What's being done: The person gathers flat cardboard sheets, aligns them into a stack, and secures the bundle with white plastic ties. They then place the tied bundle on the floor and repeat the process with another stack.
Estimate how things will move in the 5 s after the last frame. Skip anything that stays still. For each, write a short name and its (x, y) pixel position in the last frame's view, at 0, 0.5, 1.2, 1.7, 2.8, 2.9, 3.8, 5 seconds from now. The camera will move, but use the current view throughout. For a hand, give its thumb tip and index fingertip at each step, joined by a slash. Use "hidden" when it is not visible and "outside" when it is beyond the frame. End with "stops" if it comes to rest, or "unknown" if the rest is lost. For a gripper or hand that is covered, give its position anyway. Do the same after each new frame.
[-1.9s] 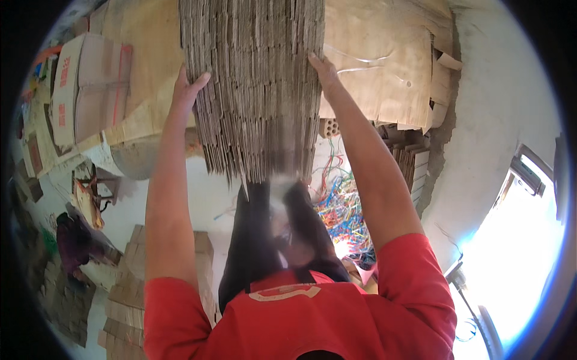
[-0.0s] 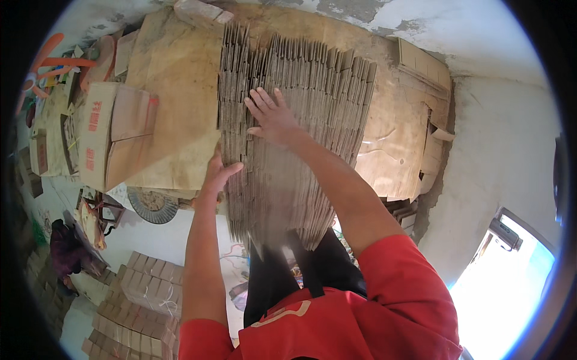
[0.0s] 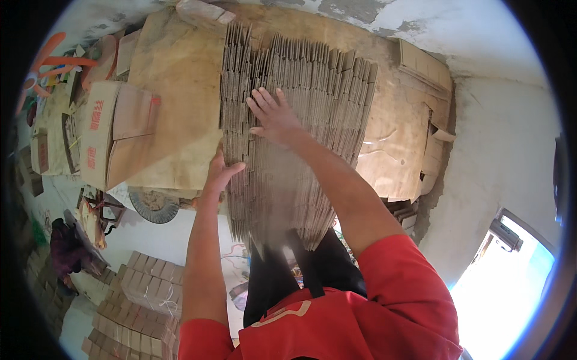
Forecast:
large stack of flat cardboard sheets: (292, 139) (290, 159) (292, 146) (287, 146) (289, 139) stops
left hand: (244, 164)/(226, 138) (246, 166)/(224, 135) (247, 166)/(208, 131) (235, 164)/(199, 131) (229, 165)/(197, 133) (229, 165)/(198, 133) (220, 160)/(198, 132) (219, 160)/(198, 131)
right hand: (250, 129)/(250, 99) (256, 129)/(253, 99) (260, 143)/(258, 114) (263, 151)/(248, 141) (254, 137)/(244, 135) (255, 132)/(245, 130) (250, 131)/(232, 120) (269, 117)/(248, 104)

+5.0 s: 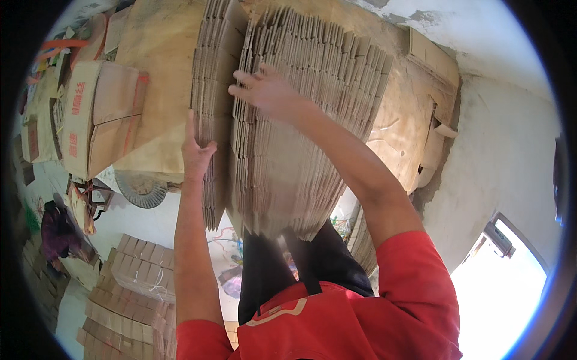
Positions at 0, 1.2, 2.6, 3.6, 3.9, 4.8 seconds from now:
large stack of flat cardboard sheets: (288, 124) (279, 117) (311, 67) (308, 75) (294, 75) (292, 112)
left hand: (211, 141)/(188, 111) (203, 122)/(196, 110) (259, 45)/(251, 46) (268, 40)/(256, 40) (222, 67)/(214, 66) (245, 115)/(228, 104)
right hand: (267, 96)/(245, 81) (347, 123)/(332, 113) (370, 63)/(353, 60) (367, 52)/(350, 50) (353, 69)/(349, 65) (340, 116)/(345, 111)

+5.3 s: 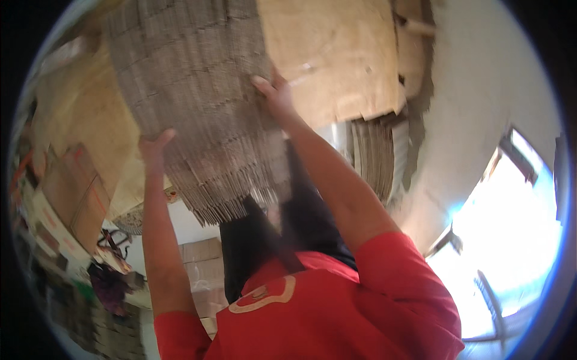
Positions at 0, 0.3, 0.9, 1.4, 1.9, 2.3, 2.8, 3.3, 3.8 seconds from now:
large stack of flat cardboard sheets: (206, 103) (206, 98) (209, 95) (214, 90) stops
right hand: (255, 78)/(265, 59) (259, 81)/(278, 56) (153, 86)/(142, 52) outside outside outside outside outside outside

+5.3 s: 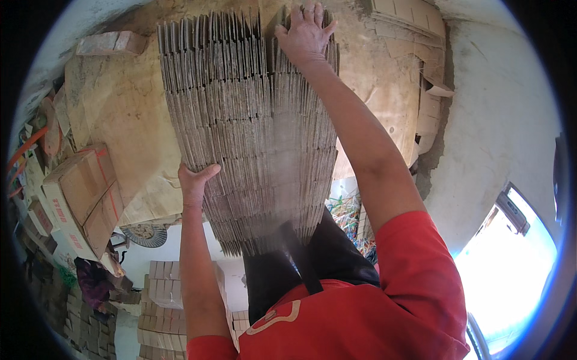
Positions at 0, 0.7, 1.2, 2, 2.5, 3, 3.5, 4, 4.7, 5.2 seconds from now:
large stack of flat cardboard sheets: (257, 130) (256, 128) (256, 129) (255, 129) (257, 127) (255, 125) (255, 124) (270, 133) (275, 120) (268, 128)
left hand: (217, 165)/(200, 147) (218, 166)/(201, 149) (217, 166)/(202, 147) (218, 165)/(203, 148) (218, 165)/(202, 147) (216, 166)/(203, 149) (217, 166)/(202, 150) (202, 163)/(168, 146) (213, 161)/(169, 150) (199, 166)/(165, 156)
right hand: (272, 26)/(292, 9) (273, 32)/(251, 19) (267, 29)/(234, 25) (266, 28)/(234, 17) (262, 24)/(237, 18) (248, 24)/(218, 17) (233, 26)/(199, 21) (248, 26)/(233, 25) (230, 184)/(221, 161) (232, 178)/(233, 162)

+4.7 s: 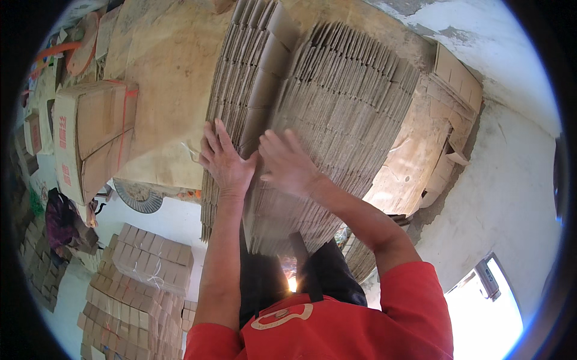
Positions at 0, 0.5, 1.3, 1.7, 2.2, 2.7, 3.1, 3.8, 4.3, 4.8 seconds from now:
large stack of flat cardboard sheets: (329, 135) (319, 139) (324, 139) (321, 138) (328, 143) (325, 145) (323, 143) (328, 144) (342, 147) (341, 146)
small batch of flat cardboard sheets: (239, 112) (223, 122) (385, 152) stops
white plastic tie: (189, 149) (189, 149) (241, 120) (244, 112) (248, 95) (264, 73) (378, 97) (331, 129) (350, 136) (348, 136)
left hand: (252, 149)/(216, 120) (235, 149)/(204, 124) (239, 137)/(236, 130) (235, 115)/(235, 110) (254, 100)/(260, 93) (267, 93)/(275, 93) (369, 123)/(372, 125) (373, 144)/(373, 143) stops
right hand: (263, 177)/(262, 152) (267, 172)/(271, 158) (269, 174)/(274, 164) (269, 175)/(274, 166) (264, 174)/(271, 166) (260, 172)/(265, 165) (253, 168)/(250, 163) (342, 174)/(353, 160) (350, 151)/(350, 146) (363, 130)/(359, 128)

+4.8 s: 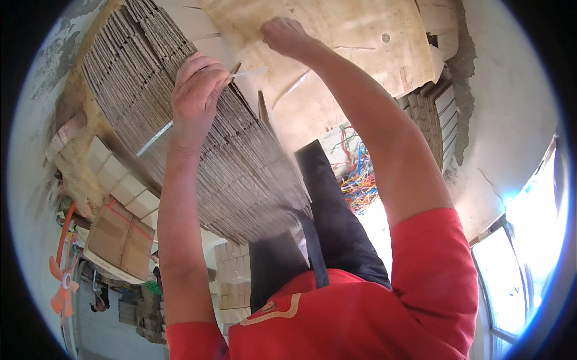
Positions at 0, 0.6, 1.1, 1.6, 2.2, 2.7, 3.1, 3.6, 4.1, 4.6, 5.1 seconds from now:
white plastic tie: (236, 75) (242, 62) (244, 77) (235, 80) (204, 91) (224, 80) (202, 90) (201, 98) (218, 82) (221, 81) (226, 75)
left hand: (230, 77)/(225, 74) (232, 74)/(230, 71) (233, 78)/(231, 75) (229, 75)/(227, 71) (197, 53)/(189, 33) (226, 91)/(219, 94) (191, 83)/(201, 85) (202, 91)/(210, 92) (208, 93)/(204, 96) (218, 88)/(217, 94) (213, 78)/(214, 93)
right hand: (271, 37)/(269, 38) (261, 48)/(264, 56) (253, 49)/(258, 61) (246, 52)/(243, 62) (221, 70)/(216, 78) (221, 68)/(215, 72) (219, 85)/(212, 83) (217, 93)/(205, 81) (232, 85)/(236, 77) (225, 67)/(238, 83) (231, 51)/(238, 68)

